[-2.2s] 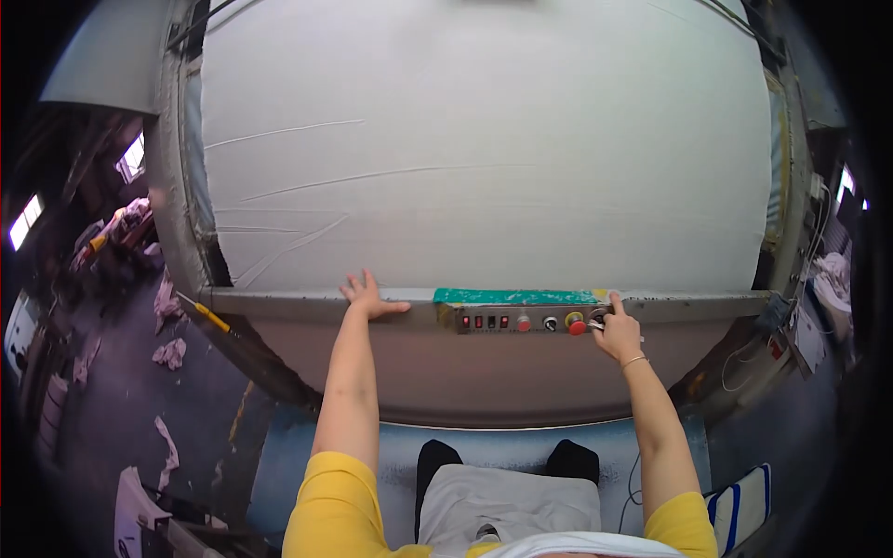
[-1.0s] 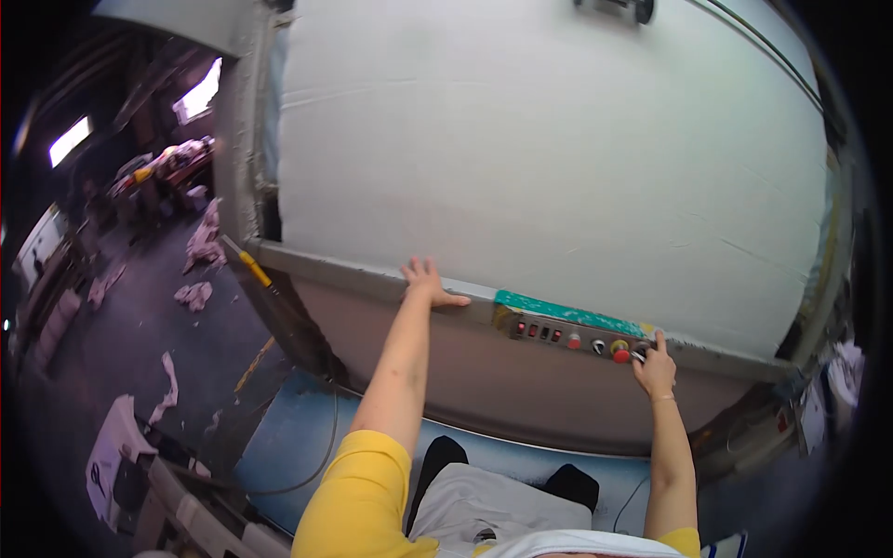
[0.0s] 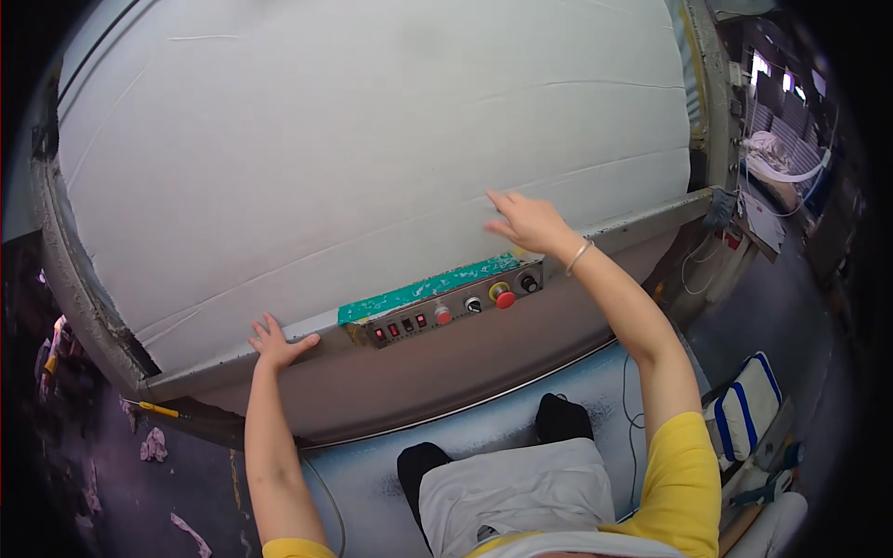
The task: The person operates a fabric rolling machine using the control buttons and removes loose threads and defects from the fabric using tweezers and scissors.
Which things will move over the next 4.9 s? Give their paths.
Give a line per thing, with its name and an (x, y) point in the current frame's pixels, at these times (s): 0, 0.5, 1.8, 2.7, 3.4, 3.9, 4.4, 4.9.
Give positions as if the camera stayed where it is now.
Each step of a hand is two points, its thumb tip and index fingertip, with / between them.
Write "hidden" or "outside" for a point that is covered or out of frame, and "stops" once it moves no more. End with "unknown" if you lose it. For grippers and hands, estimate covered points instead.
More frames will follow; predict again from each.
metal tweezers: (509, 240) (461, 185) (457, 190) (471, 179) (468, 149) (471, 164) (455, 194) (470, 188)
right hand: (488, 224)/(500, 212) (455, 182)/(457, 182) (455, 188)/(455, 186) (458, 185)/(454, 182) (448, 180)/(447, 181) (455, 174)/(454, 169) (456, 191)/(452, 189) (462, 189)/(460, 186)

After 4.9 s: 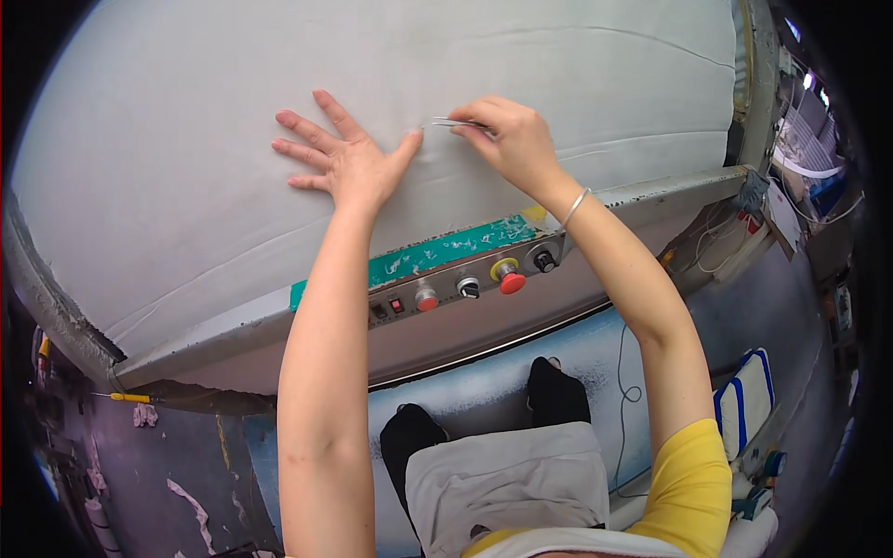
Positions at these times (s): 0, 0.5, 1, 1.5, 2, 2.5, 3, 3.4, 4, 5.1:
metal tweezers: (474, 124) (528, 196) (517, 127) (475, 129) (578, 163) (580, 267) (563, 264) (553, 263) (553, 263) (567, 264)
left hand: (415, 140)/(311, 90) (417, 137)/(315, 90) (331, 192)/(228, 163) (330, 196)/(228, 163) (315, 212)/(236, 170) (234, 315)/(206, 307) (258, 334)/(215, 310) (252, 357)/(205, 310) unknown
right hand: (462, 126)/(459, 121) (481, 217)/(475, 209) (494, 101)/(484, 123) (448, 126)/(446, 123) (541, 160)/(556, 175) (548, 291)/(572, 262) (546, 272)/(561, 262) (538, 272)/(561, 263) stops

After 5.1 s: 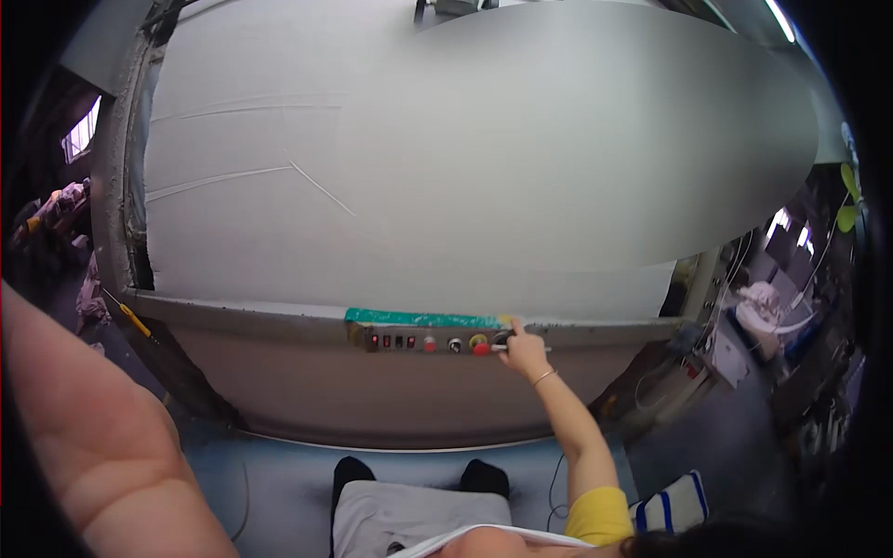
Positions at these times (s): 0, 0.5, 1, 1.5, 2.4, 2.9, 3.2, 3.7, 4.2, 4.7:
metal tweezers: (516, 349) (515, 350) (422, 275) (389, 274) stops
right hand: (498, 353)/(513, 348) (499, 355)/(512, 348) (421, 281)/(418, 270) (395, 274)/(395, 273) stops

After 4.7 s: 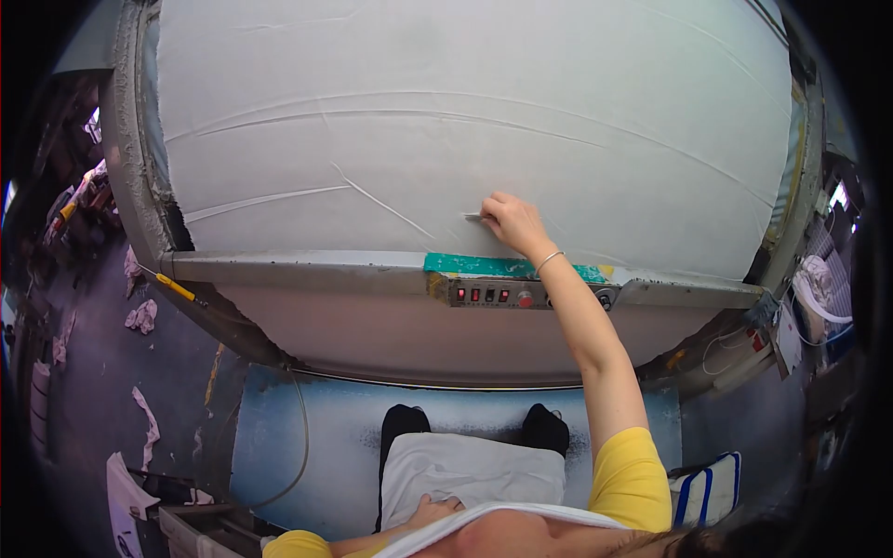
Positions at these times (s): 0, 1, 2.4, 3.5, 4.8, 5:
metal tweezers: (480, 215) (483, 215) (485, 215) (616, 309) stops
small dark thread scissors: hidden (395, 424) (436, 205) (104, 452) hidden hidden
left hand: (454, 523)/(459, 513) (399, 428)/(413, 427) (433, 217)/(440, 195) unknown
right hand: (487, 216)/(490, 212) (487, 214)/(490, 213) (492, 216)/(493, 214) (599, 308)/(612, 299) (601, 312)/(614, 304) (599, 314)/(613, 307)

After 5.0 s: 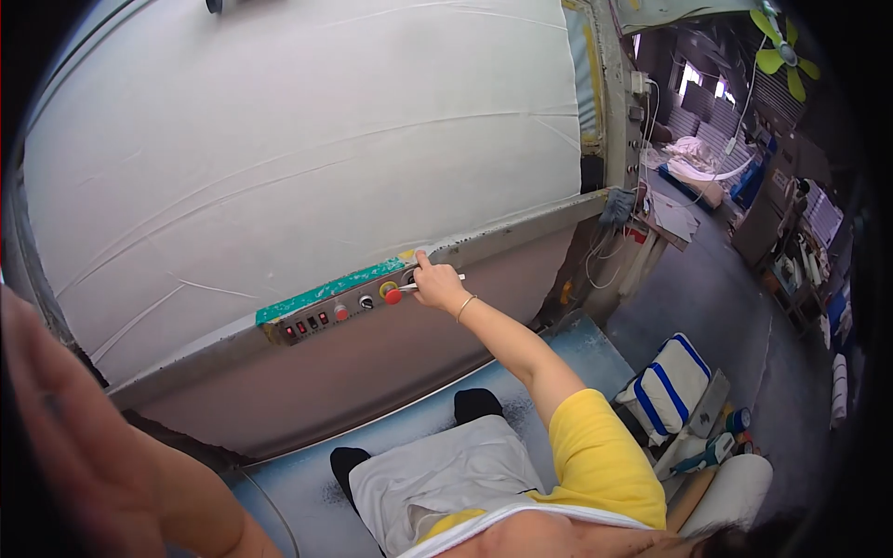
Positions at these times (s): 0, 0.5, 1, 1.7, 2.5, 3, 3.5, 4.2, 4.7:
metal tweezers: (428, 283) (429, 283) (425, 283) (428, 282) (427, 285) (427, 286) (428, 284) (418, 173) (418, 173)
small dark thread scissors: hidden hidden hidden hidden hidden hidden (285, 263) (406, 211) (406, 215)
right hand: (415, 293)/(424, 281) (419, 292)/(425, 283) (420, 289)/(425, 281) (414, 293)/(417, 278) (416, 290)/(425, 281) (413, 291)/(425, 283) (413, 292)/(425, 281) (414, 172)/(414, 170) (414, 172)/(413, 171)

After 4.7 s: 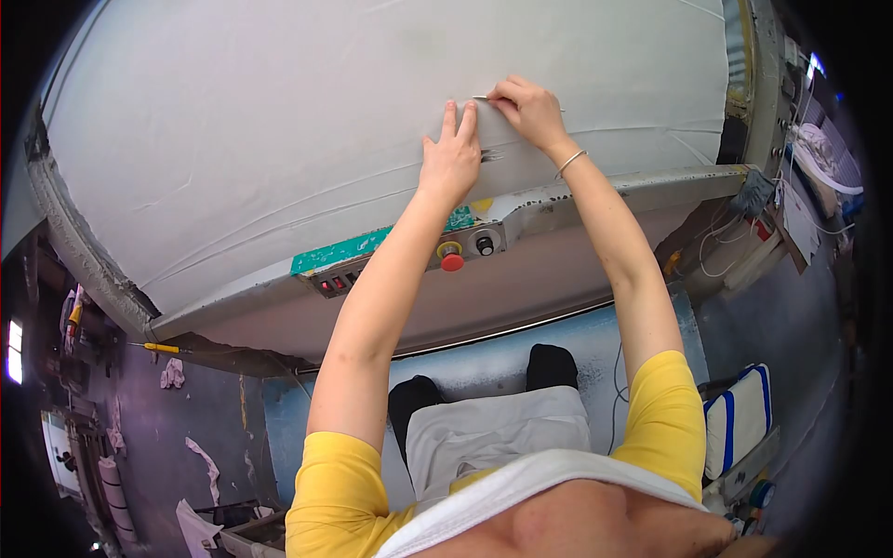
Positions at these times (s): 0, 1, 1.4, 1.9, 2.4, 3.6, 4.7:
metal tweezers: (502, 99) (502, 101) (500, 101) (501, 102) (504, 104) (498, 97) (495, 250)
small dark thread scissors: (483, 156) (487, 154) (486, 154) (486, 154) (483, 154) (485, 154) (297, 497)
left hand: (468, 147)/(467, 122) (470, 146)/(467, 123) (469, 147)/(466, 121) (468, 146)/(468, 117) (464, 146)/(472, 110) (464, 146)/(467, 114) (302, 513)/(328, 495)
right hand: (496, 97)/(495, 95) (496, 98)/(497, 97) (496, 100)/(498, 97) (492, 98)/(494, 95) (490, 99)/(495, 96) (491, 101)/(497, 98) (472, 256)/(491, 242)

